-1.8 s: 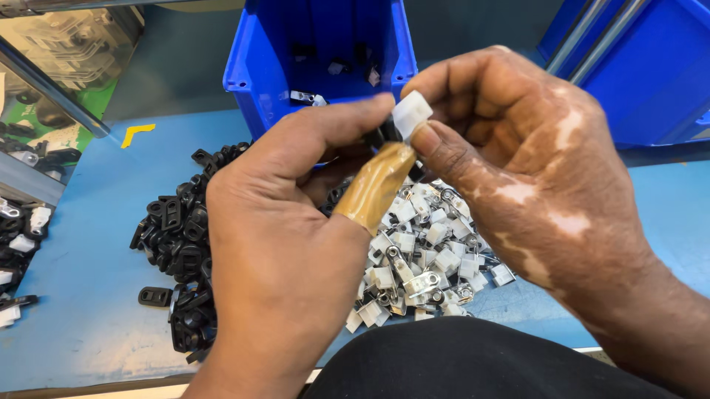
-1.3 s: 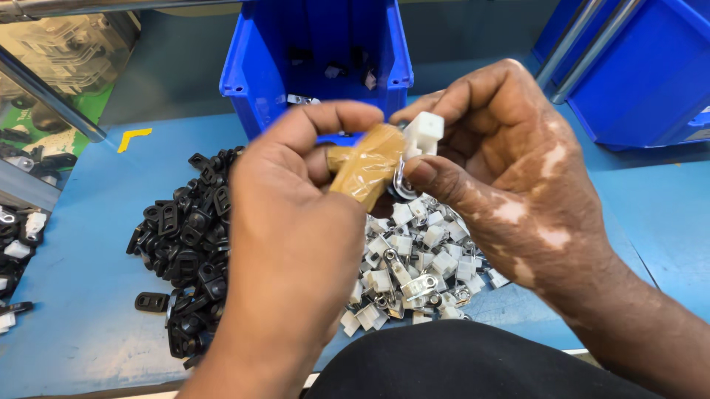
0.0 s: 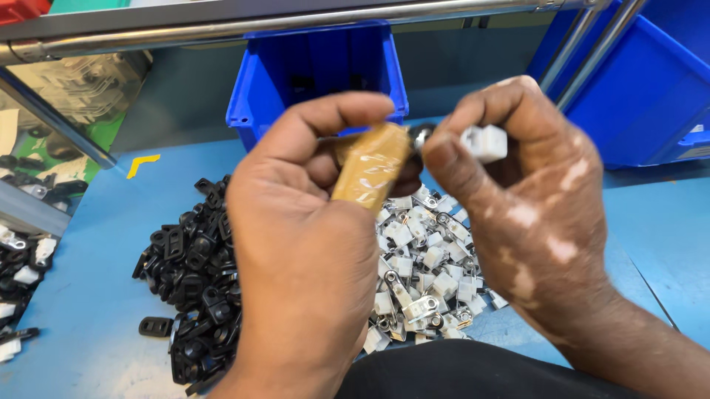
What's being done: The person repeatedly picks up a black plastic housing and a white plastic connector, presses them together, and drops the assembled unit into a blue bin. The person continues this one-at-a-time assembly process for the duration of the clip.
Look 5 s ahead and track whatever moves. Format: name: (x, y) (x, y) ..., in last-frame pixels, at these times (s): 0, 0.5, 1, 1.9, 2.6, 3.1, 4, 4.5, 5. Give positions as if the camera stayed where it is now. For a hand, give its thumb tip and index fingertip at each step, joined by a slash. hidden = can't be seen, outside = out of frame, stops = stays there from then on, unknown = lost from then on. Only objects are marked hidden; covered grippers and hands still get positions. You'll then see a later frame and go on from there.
white plastic connector with metal tab: (479, 143) (421, 169) (430, 182) (374, 26) hidden hidden hidden hidden hidden
black plastic housing: (419, 142) (404, 154) (416, 165) (375, 40) hidden hidden hidden hidden hidden
white plastic connector with metal tab: hidden hidden hidden hidden (411, 235) (391, 217) (397, 171) (395, 164) (411, 153)
black plastic housing: hidden hidden hidden hidden (335, 232) (372, 221) (402, 208) (376, 204) (385, 173)
left hand: (397, 150)/(379, 112) (392, 111)/(385, 89) (399, 155)/(397, 124) (293, 222)/(279, 204) (301, 230)/(319, 216) (347, 212)/(370, 221) (381, 181)/(378, 174) (358, 200)/(357, 159) (370, 171)/(375, 128)
right hand: (434, 153)/(450, 145) (422, 210)/(433, 153) (409, 216)/(446, 154) (453, 162)/(447, 105) (411, 247)/(413, 232) (392, 225)/(384, 206) (401, 184)/(389, 159) (395, 182)/(403, 137) (409, 178)/(433, 131)

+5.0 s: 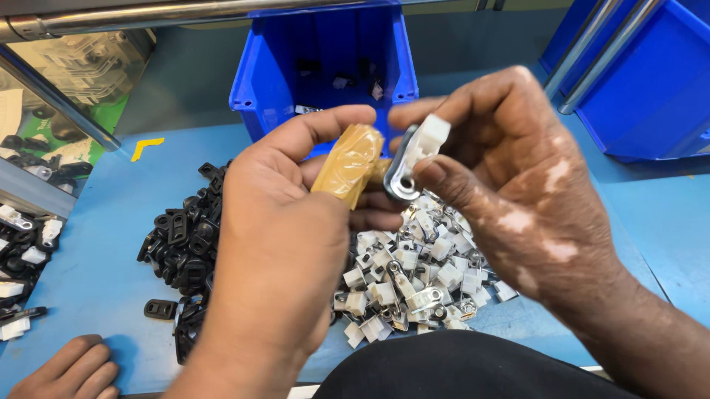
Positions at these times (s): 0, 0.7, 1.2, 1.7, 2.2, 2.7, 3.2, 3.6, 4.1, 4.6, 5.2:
white plastic connector with metal tab: (425, 144) (493, 126) (442, 148) (469, 162) (325, 51) hidden hidden hidden hidden hidden hidden
black plastic housing: (397, 164) (408, 155) (416, 148) (470, 124) (330, 68) hidden hidden hidden hidden hidden hidden
white plastic connector with metal tab: hidden hidden hidden hidden hidden hidden (430, 186) (429, 204) (423, 217) (425, 214) (363, 221)
black plastic housing: hidden hidden hidden hidden hidden hidden (347, 215) (416, 239) (387, 226) (429, 264) (347, 257)
left hand: (380, 162)/(386, 117) (425, 109)/(406, 73) (420, 81)/(407, 46) (418, 172)/(411, 120) (303, 215)/(291, 195) (300, 235)/(292, 212) (334, 218)/(339, 177) (391, 213)/(413, 208) (365, 221)/(392, 222) (412, 252)/(407, 213) (339, 230)/(343, 185)
right hand: (422, 170)/(448, 120) (461, 150)/(468, 114) (443, 173)/(448, 128) (438, 206)/(489, 135) (434, 137)/(441, 81) (386, 237)/(395, 225) (440, 196)/(433, 180) (425, 223)/(445, 192) (428, 235)/(432, 203) (425, 236)/(425, 207) (353, 263)/(386, 208)

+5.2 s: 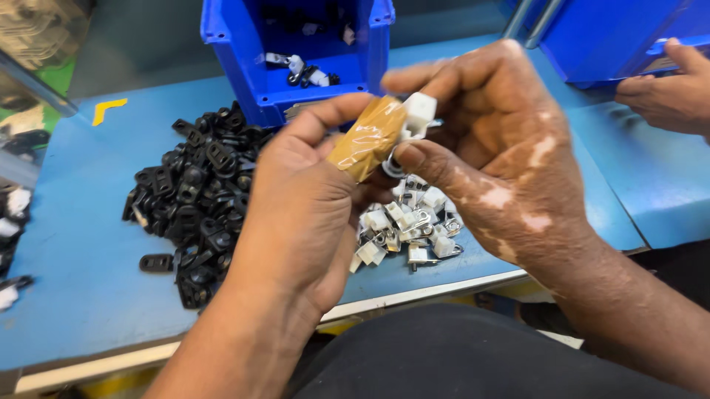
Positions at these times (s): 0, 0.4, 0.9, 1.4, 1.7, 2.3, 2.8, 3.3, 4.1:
white plastic connector with metal tab: (416, 116) (369, 92) (341, 65) (375, 54) (361, 82) (362, 106) (380, 206) hidden hidden
black plastic housing: (389, 168) (351, 137) (308, 94) (325, 87) (336, 83) (360, 74) (370, 207) hidden hidden
left hand: (375, 143)/(374, 94) (343, 115)/(324, 86) (284, 61)/(296, 64) (319, 84)/(305, 55) (327, 70)/(314, 18) (338, 109)/(333, 64) (338, 187)/(344, 152) (312, 176)/(323, 156) (316, 151)/(326, 143)
right hand: (408, 163)/(439, 102) (354, 122)/(382, 77) (310, 85)/(341, 51) (326, 70)/(343, 43) (348, 104)/(357, 59) (339, 149)/(390, 88) (359, 203)/(372, 172) (384, 203)/(382, 182) (389, 152)/(389, 127)

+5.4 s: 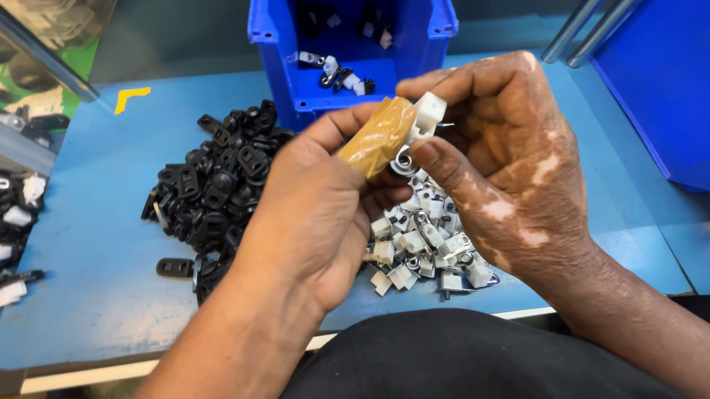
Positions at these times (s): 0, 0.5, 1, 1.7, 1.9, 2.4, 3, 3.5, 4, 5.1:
white plastic connector with metal tab: (425, 116) (442, 82) (508, 58) (428, 113) (440, 108) (428, 136) (433, 216) hidden hidden hidden
black plastic housing: (399, 168) (410, 106) (423, 92) (444, 69) (450, 62) (438, 99) (414, 213) hidden hidden hidden
white plastic connector with metal tab: hidden hidden hidden hidden hidden hidden hidden hidden (414, 159) (414, 138)
black plastic housing: hidden hidden hidden hidden hidden hidden hidden (319, 162) (343, 196) (388, 167)
left hand: (389, 116)/(392, 112) (396, 87)/(382, 66) (403, 77)/(373, 14) (413, 72)/(397, 14) (400, 101)/(387, 49) (385, 132)/(376, 98) (305, 179)/(313, 163) (339, 173)/(323, 155) (343, 215)/(344, 165) (357, 151)/(380, 150)
right hand: (418, 154)/(450, 104) (440, 112)/(475, 63) (457, 71)/(462, 57) (396, 148)/(460, 81) (393, 157)/(469, 68) (405, 176)/(462, 109) (435, 233)/(429, 194) (393, 237)/(394, 215) (432, 153)/(411, 139) (420, 153)/(411, 116)

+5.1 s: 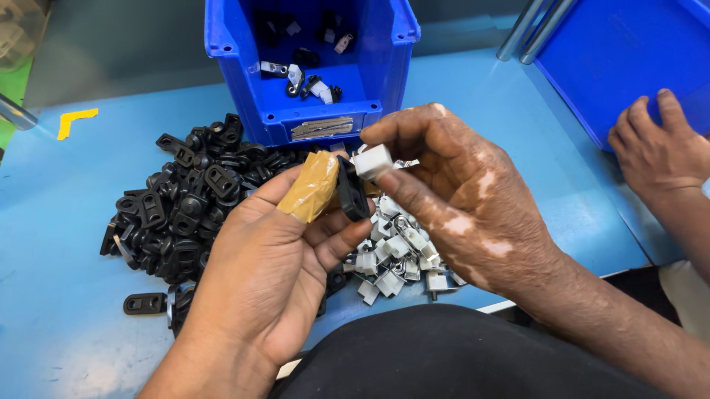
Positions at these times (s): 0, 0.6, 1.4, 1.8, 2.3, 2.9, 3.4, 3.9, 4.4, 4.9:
white plastic connector with metal tab: (374, 162) (379, 139) (375, 142) (392, 140) (410, 107) (367, 133) (380, 132) (397, 140) (358, 89) hidden
black plastic housing: (351, 190) (354, 167) (358, 132) (368, 159) (379, 156) (367, 132) (355, 111) (393, 107) (344, 75) hidden
left hand: (318, 176)/(342, 172) (363, 159)/(360, 130) (342, 175)/(334, 127) (347, 153)/(345, 120) (350, 156)/(339, 116) (328, 133)/(307, 84) (324, 115)/(322, 87) (348, 146)/(349, 110) (277, 271)/(269, 244) (259, 241)/(286, 206)
right hand: (381, 178)/(370, 140) (382, 156)/(378, 131) (385, 172)/(387, 124) (380, 159)/(407, 109) (385, 136)/(418, 84) (337, 146)/(339, 104) (364, 166)/(400, 105) (377, 190)/(429, 134) (385, 166)/(405, 77) (366, 257)/(363, 237)

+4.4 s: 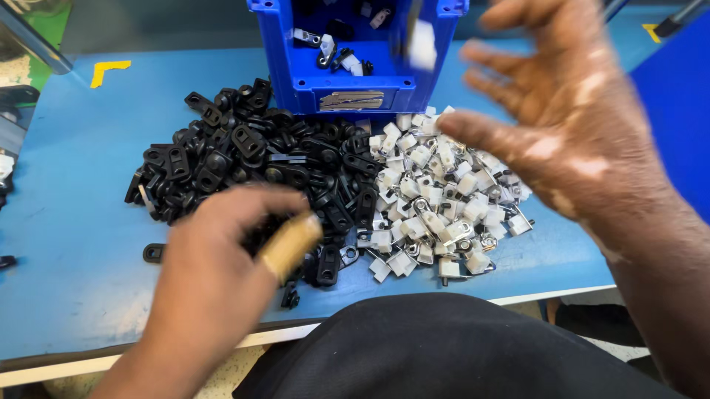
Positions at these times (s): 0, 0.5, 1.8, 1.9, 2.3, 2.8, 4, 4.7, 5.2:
white plastic connector with metal tab: hidden (386, 221) (436, 137) (432, 143) (449, 77) (444, 88) (523, 65) (430, 97) (424, 134)
black plastic housing: hidden (322, 178) (385, 129) (397, 145) (425, 101) (418, 114) (460, 71) (416, 78) (427, 99)
left hand: (312, 237)/(305, 209) (295, 205)/(324, 172) (370, 141)/(402, 146) (377, 143)/(402, 149) (414, 130)/(404, 70) (404, 86)/(388, 46) (425, 97)/(408, 62) (377, 92)/(374, 43) (407, 113)/(396, 62)
right hand: (441, 132)/(474, 35) (395, 235)/(394, 215) (446, 151)/(446, 116) (443, 156)/(432, 124) (456, 110)/(453, 67) (453, 120)/(477, 73) (472, 55)/(480, 40) (406, 152)/(457, 78) (413, 170)/(446, 112)

